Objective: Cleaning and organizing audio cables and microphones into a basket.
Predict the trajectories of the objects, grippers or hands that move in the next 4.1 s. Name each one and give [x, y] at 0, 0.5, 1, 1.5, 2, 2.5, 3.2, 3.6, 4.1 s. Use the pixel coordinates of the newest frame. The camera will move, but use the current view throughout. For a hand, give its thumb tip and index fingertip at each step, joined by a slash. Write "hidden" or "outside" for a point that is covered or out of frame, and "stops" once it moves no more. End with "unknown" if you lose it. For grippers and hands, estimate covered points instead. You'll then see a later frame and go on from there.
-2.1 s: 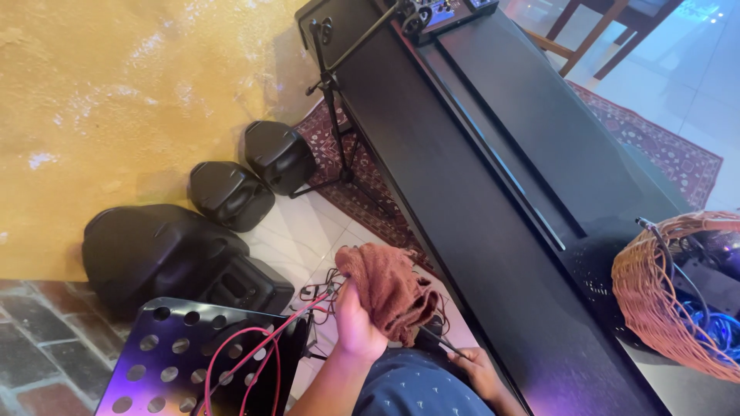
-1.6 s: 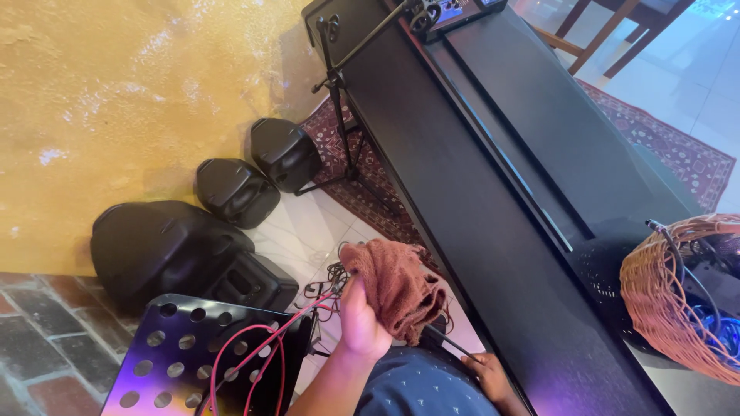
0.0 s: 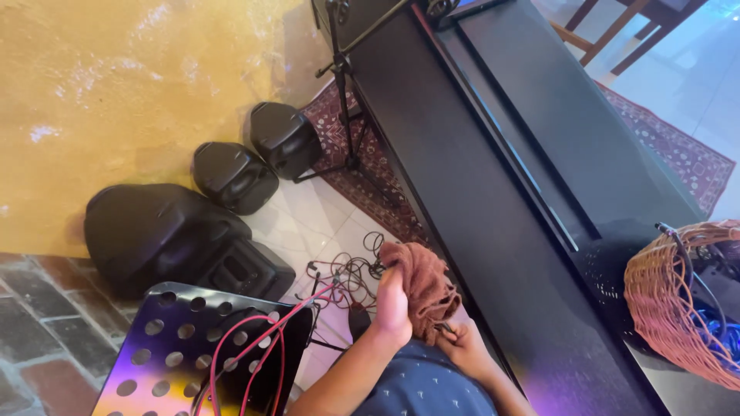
brown cleaning cloth: [424, 287] [411, 283] [415, 278] [431, 290] [399, 288] [405, 298] [396, 284] [399, 287] [402, 277]
black audio cable: [443, 329] [445, 332] [448, 332] [451, 332] [442, 311] [445, 326] [433, 326] [430, 320] [421, 301]
left hand: [404, 257]/[425, 257] [392, 262]/[409, 260] [397, 263]/[410, 271] [416, 285]/[430, 273] [376, 285]/[388, 269] [383, 287]/[395, 274] [373, 279]/[387, 267] [379, 278]/[393, 268] [382, 282]/[395, 271]
right hand: [437, 338]/[452, 344] [451, 354]/[472, 358] [460, 356]/[474, 363] [435, 337]/[436, 323] [422, 339]/[426, 328] [441, 340]/[454, 352] [440, 343]/[444, 352] [431, 335]/[420, 329] [413, 303]/[415, 307]

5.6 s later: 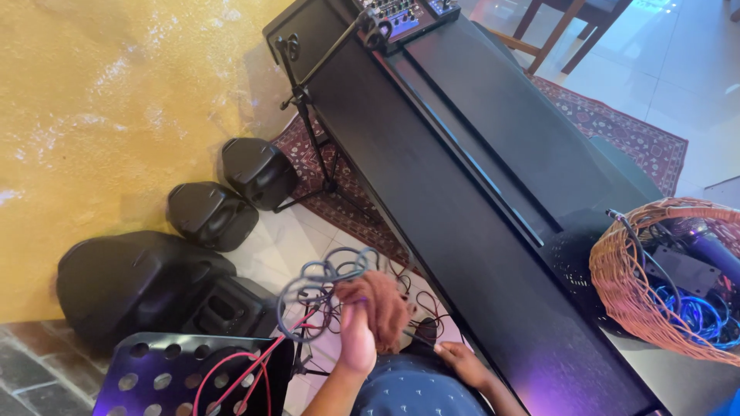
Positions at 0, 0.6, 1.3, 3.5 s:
brown cleaning cloth: [379, 305] [386, 313] [361, 298] hidden
black audio cable: [341, 283] [353, 283] [368, 272] [361, 332]
left hand: [360, 298]/[372, 285] [392, 311]/[393, 326] [379, 311]/[376, 302] unknown
right hand: [434, 347]/[441, 362] [424, 299]/[452, 247] [409, 289]/[403, 281] [372, 326]/[365, 292]

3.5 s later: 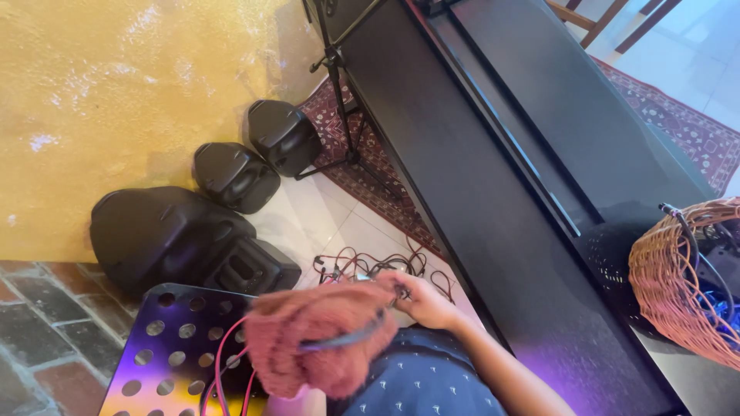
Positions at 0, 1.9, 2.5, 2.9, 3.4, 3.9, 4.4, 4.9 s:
brown cleaning cloth: hidden hidden hidden [228, 312] [208, 253] [97, 339] [85, 339] [303, 218]
black audio cable: [377, 314] [328, 274] [339, 282] [368, 257] [358, 262] [386, 212] [360, 250] [400, 231]
right hand: [389, 309]/[384, 275] [395, 274]/[394, 265] [441, 257]/[437, 261] [434, 260]/[427, 250] [434, 239]/[426, 237] [476, 205]/[475, 206] [455, 222]/[466, 201] [454, 213]/[455, 189]

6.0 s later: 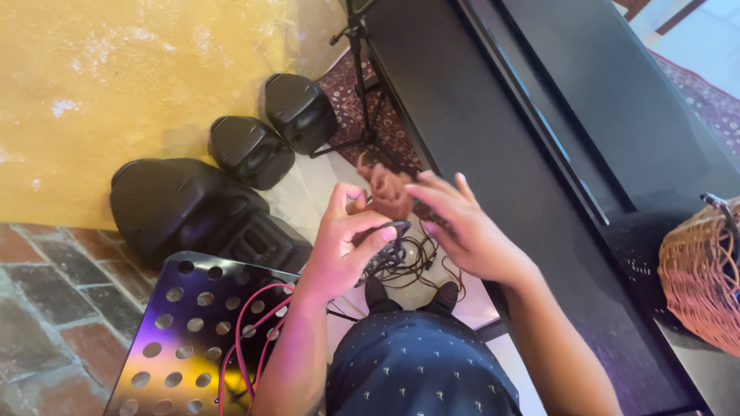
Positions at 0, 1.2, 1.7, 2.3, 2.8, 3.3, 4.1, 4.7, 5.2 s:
brown cleaning cloth: [385, 194] [371, 212] [341, 208] [381, 231] [345, 214] [297, 196] [263, 167] [341, 199] [396, 209]
black audio cable: [395, 233] [418, 210] [453, 201] [473, 213] [452, 200] [399, 240] [365, 228] [399, 201] [430, 214]
left hand: [393, 235]/[388, 227] [395, 250]/[389, 238] [374, 235]/[361, 232] [380, 265]/[380, 261] [372, 243]/[357, 240] [328, 218]/[303, 227] [292, 212]/[280, 219] [375, 273]/[367, 229] [423, 250]/[416, 240]
right hand: [432, 226]/[417, 186] [447, 188]/[437, 198] [550, 203]/[516, 225] [537, 188]/[533, 192] [669, 214]/[638, 235] [485, 235]/[505, 251] [394, 272]/[391, 252] [431, 233]/[418, 209] [451, 236]/[452, 217]

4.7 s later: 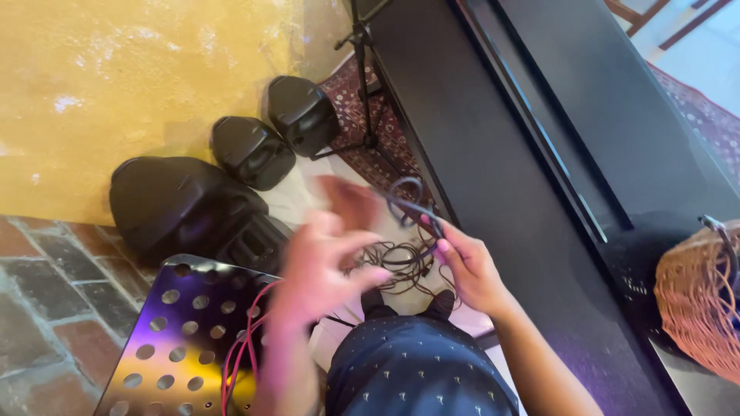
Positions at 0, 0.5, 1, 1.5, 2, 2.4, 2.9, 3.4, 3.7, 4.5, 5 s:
brown cleaning cloth: [349, 205] [403, 216] [319, 190] [355, 240] [257, 206] [281, 254] [292, 227] [292, 234] [317, 251] [362, 210] [408, 230]
black audio cable: [407, 208] [437, 222] [441, 198] [414, 238] [396, 228] [404, 264] [386, 246] [393, 243] [402, 227] [405, 269] [437, 258]
left hand: [381, 280]/[374, 235] [429, 258]/[422, 248] [345, 216]/[318, 230] [331, 283]/[336, 276] [253, 240]/[255, 248] [279, 317]/[273, 296] [303, 276]/[277, 270] [302, 283]/[277, 276] [325, 301]/[299, 293] [386, 275]/[358, 258] [399, 246]/[399, 248]
right hand: [438, 242]/[425, 217] [457, 245]/[458, 226] [540, 229]/[530, 246] [489, 229]/[480, 226] [500, 231]/[500, 258] [503, 228]/[503, 250] [455, 251]/[457, 238] [473, 241]/[467, 232] [490, 221]/[484, 241] [432, 268]/[439, 223] [463, 257]/[473, 249]

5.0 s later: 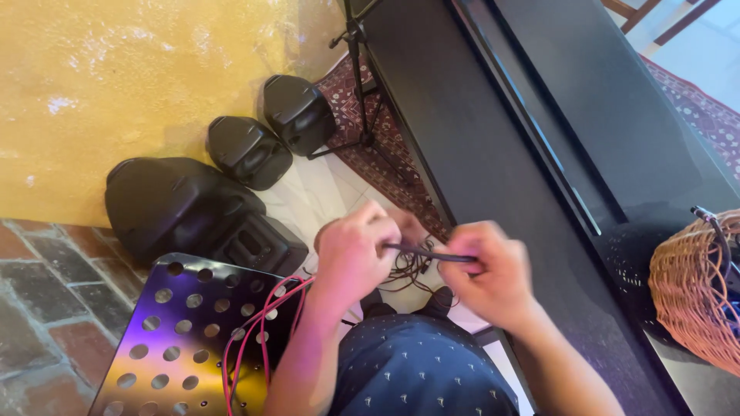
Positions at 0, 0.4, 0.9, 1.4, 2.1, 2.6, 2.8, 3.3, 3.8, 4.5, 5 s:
brown cleaning cloth: [399, 226] [355, 226] [419, 311] [334, 314] [413, 313] [423, 301] [436, 296] [400, 312] [408, 304] [387, 339] [397, 300]
black audio cable: [428, 253] [430, 240] [427, 267] [455, 270] [478, 254] [438, 249] [438, 236] [448, 232] [424, 250] [462, 225] [410, 243]
left hand: [390, 242]/[390, 244] [337, 198]/[339, 200] [423, 278]/[407, 272] [365, 263]/[357, 281] [441, 272]/[419, 285] [435, 250]/[424, 269] [444, 244]/[437, 265] [407, 262]/[401, 282] [411, 249]/[409, 269] [398, 291]/[395, 312] [385, 233]/[392, 258]
right hand: [453, 252]/[463, 244] [552, 266]/[547, 228] [426, 272]/[438, 278] [593, 250]/[582, 255] [539, 242]/[529, 261] [486, 231]/[482, 185] [449, 242]/[428, 224] [501, 173]/[519, 205] [457, 238]/[426, 207] [582, 116]/[567, 142] [442, 218]/[442, 209]

